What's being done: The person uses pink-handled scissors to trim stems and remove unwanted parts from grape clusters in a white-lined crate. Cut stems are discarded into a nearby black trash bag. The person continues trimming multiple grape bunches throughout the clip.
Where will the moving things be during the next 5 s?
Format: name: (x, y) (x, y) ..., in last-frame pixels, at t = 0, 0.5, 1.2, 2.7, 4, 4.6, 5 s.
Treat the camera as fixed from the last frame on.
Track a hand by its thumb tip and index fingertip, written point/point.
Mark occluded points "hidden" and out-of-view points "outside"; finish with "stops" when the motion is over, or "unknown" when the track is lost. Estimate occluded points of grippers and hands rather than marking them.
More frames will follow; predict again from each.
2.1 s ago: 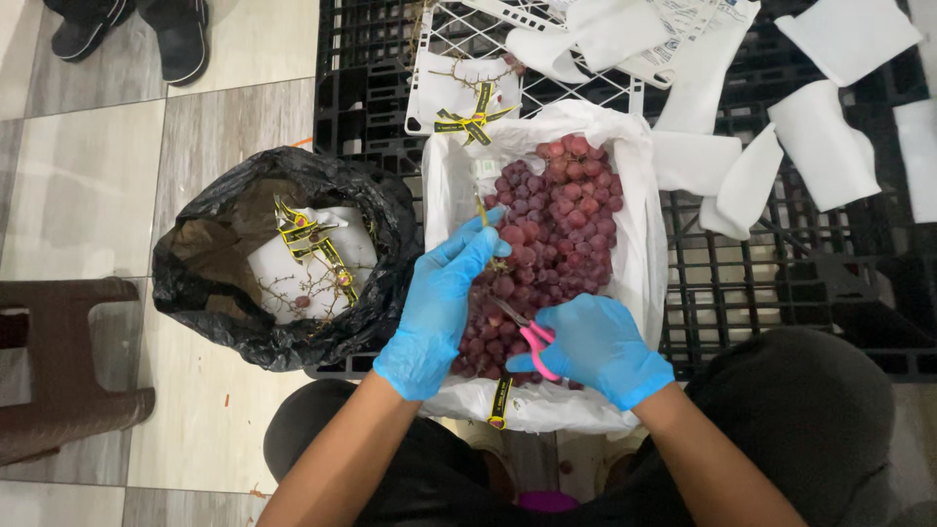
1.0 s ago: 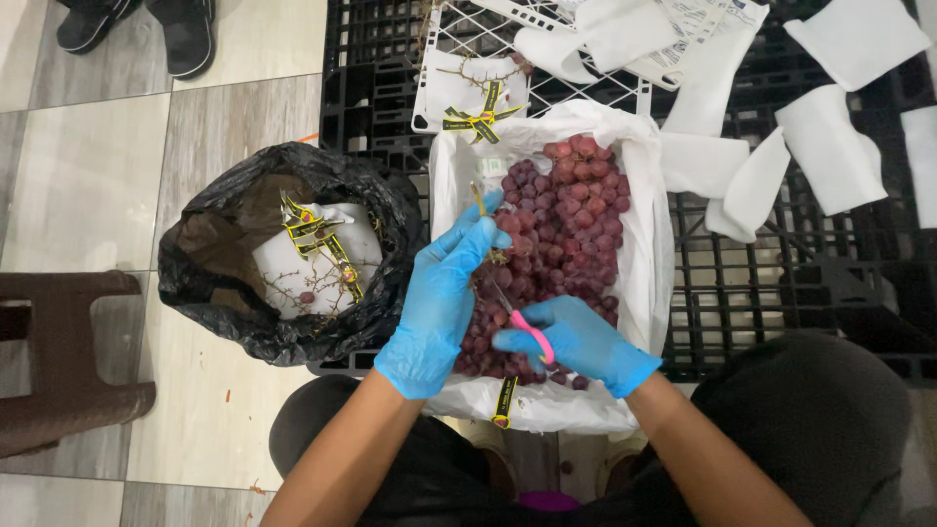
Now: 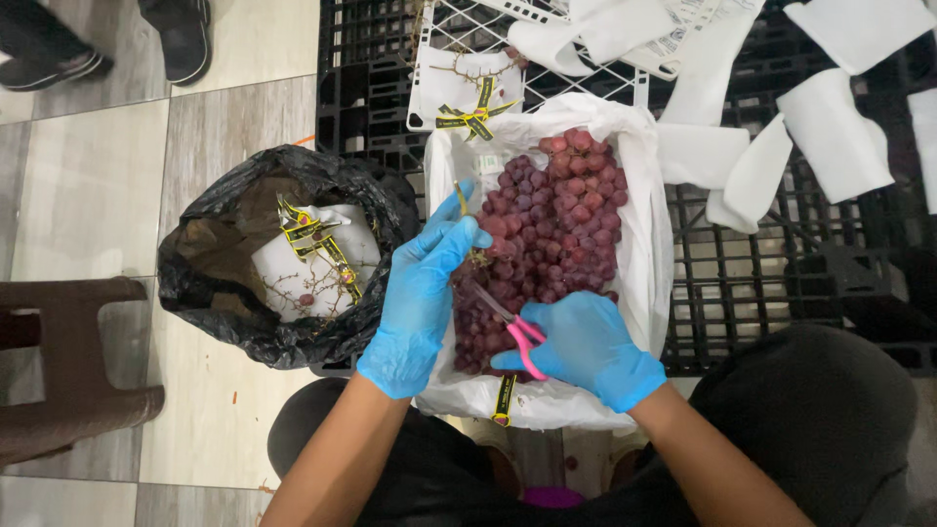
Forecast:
pink-handled scissors: (517, 328) (516, 323) (501, 335) (500, 324) (538, 264) (574, 221) (607, 187)
grape bunch with long green stem: (482, 259) (507, 274) (508, 281) (479, 274) (510, 256) (495, 238) (506, 219)
left hand: (467, 228)/(486, 244) (500, 256)/(512, 273) (502, 266)/(517, 284) (466, 236)/(488, 235) (503, 217)/(521, 203) (468, 195)/(486, 176) (466, 184)/(487, 174)
right hand: (498, 362)/(537, 338) (499, 354)/(543, 335) (495, 360)/(529, 337) (483, 335)/(512, 368) (523, 267)/(538, 225) (550, 247)/(554, 222) (581, 212)/(581, 192)

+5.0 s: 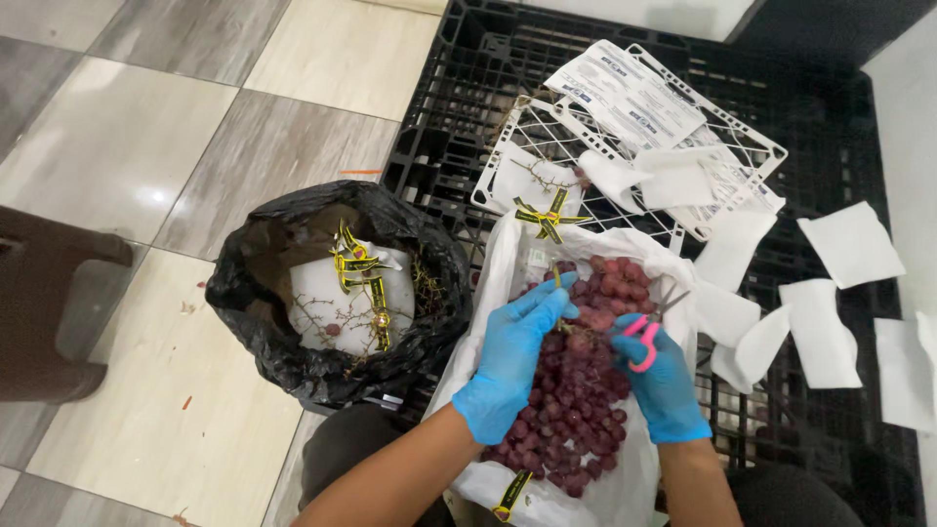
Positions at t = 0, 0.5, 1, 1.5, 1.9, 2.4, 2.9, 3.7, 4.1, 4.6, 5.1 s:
pink-handled scissors: (649, 326) (644, 325) (671, 268) (716, 195) (689, 200) (581, 390) (595, 366) (624, 364) (614, 366) (599, 374) (590, 367)
grape bunch with long green stem: (571, 332) (574, 333) (545, 318) (523, 314) (519, 300) (528, 269) stops
left hand: (559, 296)/(572, 290) (562, 302)/(575, 295) (531, 283)/(544, 278) (515, 276)/(530, 288) (507, 257)/(516, 258) (499, 346)/(498, 345) (482, 372)/(481, 362) (468, 380)/(468, 378) (468, 379)/(464, 374) (496, 378)/(493, 378) (546, 380)/(551, 379)
right hand: (621, 340)/(622, 321) (619, 339)/(625, 321) (648, 271)/(654, 257) (692, 187)/(703, 196) (663, 206)/(675, 194) (560, 409)/(566, 396) (570, 379)/(578, 365) (595, 375)/(606, 363) (588, 378)/(598, 366) (575, 395)/(585, 381) (564, 384)/(569, 357)

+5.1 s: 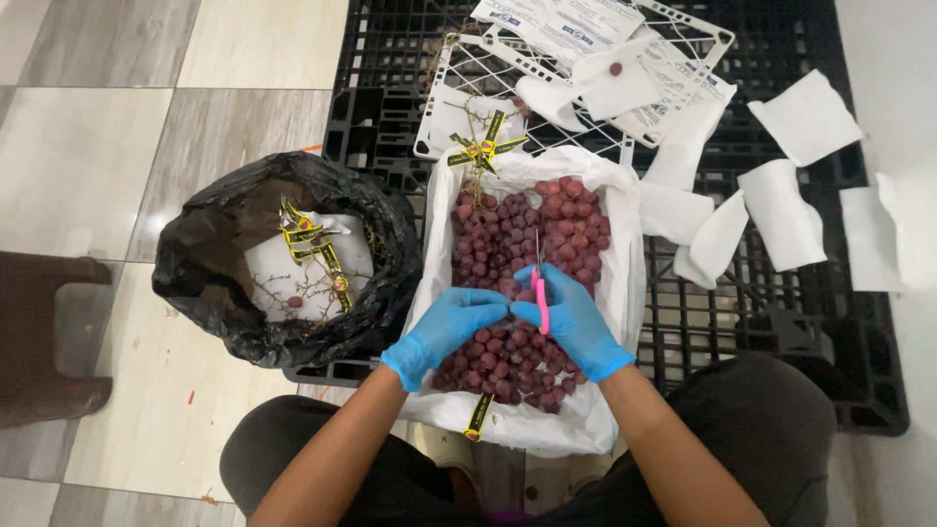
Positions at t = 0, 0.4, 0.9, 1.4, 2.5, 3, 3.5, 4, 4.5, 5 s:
pink-handled scissors: (539, 287) (548, 284) (556, 280) (591, 280) (546, 326) (531, 328) (537, 319) (530, 317) (559, 305) (568, 279)
single red grape: (509, 309) (520, 306) (514, 292) (599, 95) (654, 51) stops
small sprig of red grapes: hidden hidden hidden hidden (490, 287) (503, 297) (503, 289) (510, 293) (497, 308) hidden
left hand: (502, 308)/(510, 307) (515, 314)/(519, 315) (521, 292)/(518, 294) (603, 48)/(608, 65) (460, 279)/(485, 273) (484, 290)/(505, 268) (483, 275)/(502, 270) (490, 283)/(512, 271) (482, 292)/(496, 286) (478, 325)/(471, 313)
right hand: (515, 308)/(518, 281) (523, 308)/(528, 281) (547, 292)/(556, 270) (580, 288)/(585, 268) (537, 354)/(527, 345) (518, 353)/(531, 356) (519, 355)/(553, 327) (510, 350)/(545, 322) (534, 324)/(571, 311) (539, 297)/(581, 289)

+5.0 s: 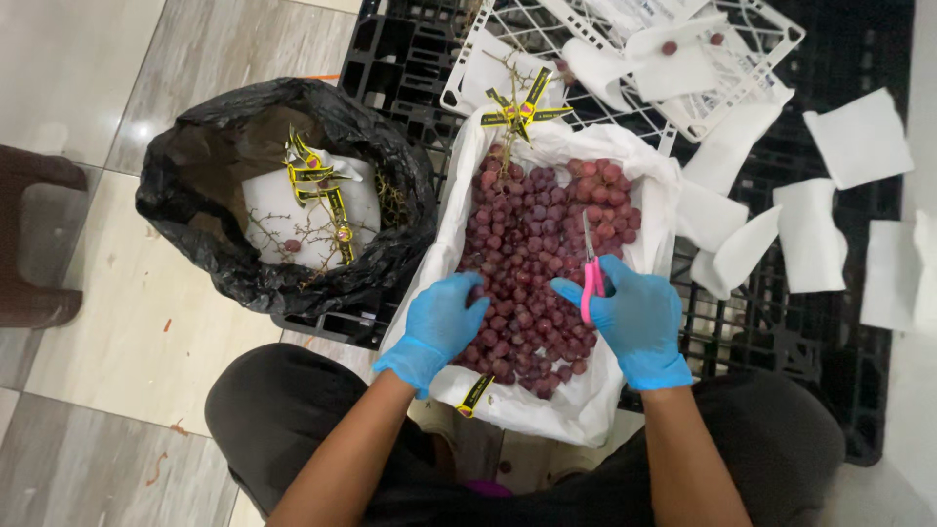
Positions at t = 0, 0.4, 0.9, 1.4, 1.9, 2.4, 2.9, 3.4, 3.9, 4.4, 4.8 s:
pink-handled scissors: (591, 272) (609, 268) (691, 267) (722, 271) (572, 309) (525, 305) (521, 302) (535, 310) (538, 307) (544, 318) (538, 319)
grape bunch with long green stem: (499, 179) (499, 179) (499, 179) (513, 187) (502, 220) (496, 239) (490, 254) (494, 257) (504, 266) (501, 263) (510, 276)
left hand: (482, 302)/(476, 288) (485, 268)/(478, 244) (499, 147)/(487, 144) (512, 175)/(503, 173) (491, 197)/(500, 190) (493, 245)/(495, 226) (487, 260)/(494, 249) (481, 249)/(485, 206) (490, 262)/(501, 243) (482, 264)/(493, 264) (499, 292)/(503, 287)
right hand: (557, 286)/(603, 285) (569, 285)/(612, 284) (648, 274)/(681, 249) (690, 281)/(692, 239) (562, 343)/(547, 325) (511, 321)/(508, 329) (500, 326)/(516, 326) (513, 340)/(530, 339) (513, 333)/(540, 333) (533, 343)/(535, 350) (519, 352)/(548, 350)

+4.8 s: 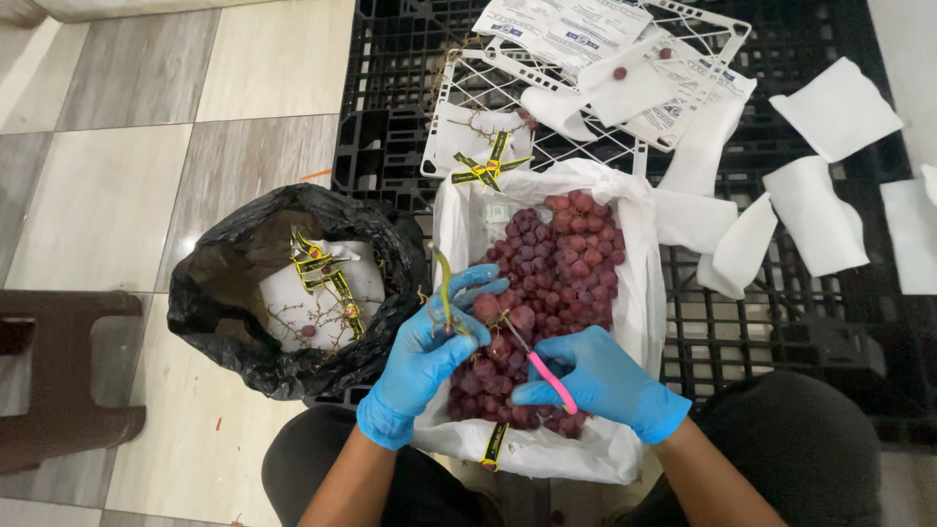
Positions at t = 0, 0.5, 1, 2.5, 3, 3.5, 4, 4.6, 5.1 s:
pink-handled scissors: (536, 362) (536, 355) (535, 376) (552, 379) (540, 381) (559, 364) (539, 362) (509, 376) (516, 340)
grape bunch with long green stem: (489, 328) (481, 331) (464, 337) (473, 353) (482, 372) (475, 335) (485, 336) (472, 306) (477, 317)
left hand: (475, 347)/(482, 341) (449, 341)/(469, 335) (432, 318)/(452, 323) (445, 334)/(464, 333) (457, 350)/(478, 355) (444, 319)/(463, 319) (480, 321)/(491, 321) (451, 287)/(458, 274) (461, 293)/(469, 278)
right hand: (521, 399)/(552, 390) (520, 392)/(549, 389) (529, 427)/(544, 396) (543, 406)/(563, 424) (536, 414)/(551, 418) (547, 399)/(549, 394) (523, 394)/(557, 368) (495, 394)/(498, 409) (495, 359)/(513, 368)

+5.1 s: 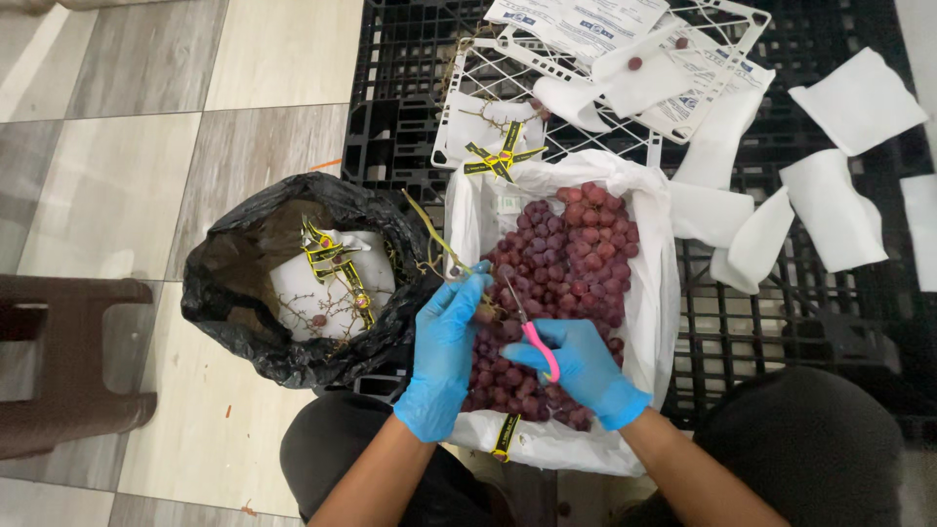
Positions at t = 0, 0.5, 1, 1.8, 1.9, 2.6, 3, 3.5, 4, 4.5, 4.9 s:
pink-handled scissors: (530, 332) (528, 349) (528, 369) (535, 343) (552, 326) (545, 362) (538, 368) (535, 365) (556, 361) (549, 353) (549, 382)
grape bunch with long green stem: (490, 309) (490, 308) (488, 311) (489, 300) (488, 299) (495, 318) (504, 331) (506, 322) (505, 327) (508, 338) (511, 371)
left hand: (475, 284)/(483, 269) (476, 285)/(484, 271) (468, 279)/(473, 262) (467, 279)/(472, 257) (462, 280)/(473, 263) (477, 301)/(492, 303) (490, 327)/(506, 325) (477, 324)/(497, 321) (466, 327)/(482, 324) (475, 334)/(492, 338) (481, 347)/(509, 345)
right hand: (509, 351)/(526, 360) (511, 386)/(545, 352) (510, 398)/(540, 401) (517, 367)/(530, 365) (533, 341)/(539, 350) (531, 401)/(562, 387) (524, 404)/(542, 402) (520, 401)/(545, 396) (540, 397)/(565, 392) (530, 389)/(572, 377) (544, 415)/(561, 419)

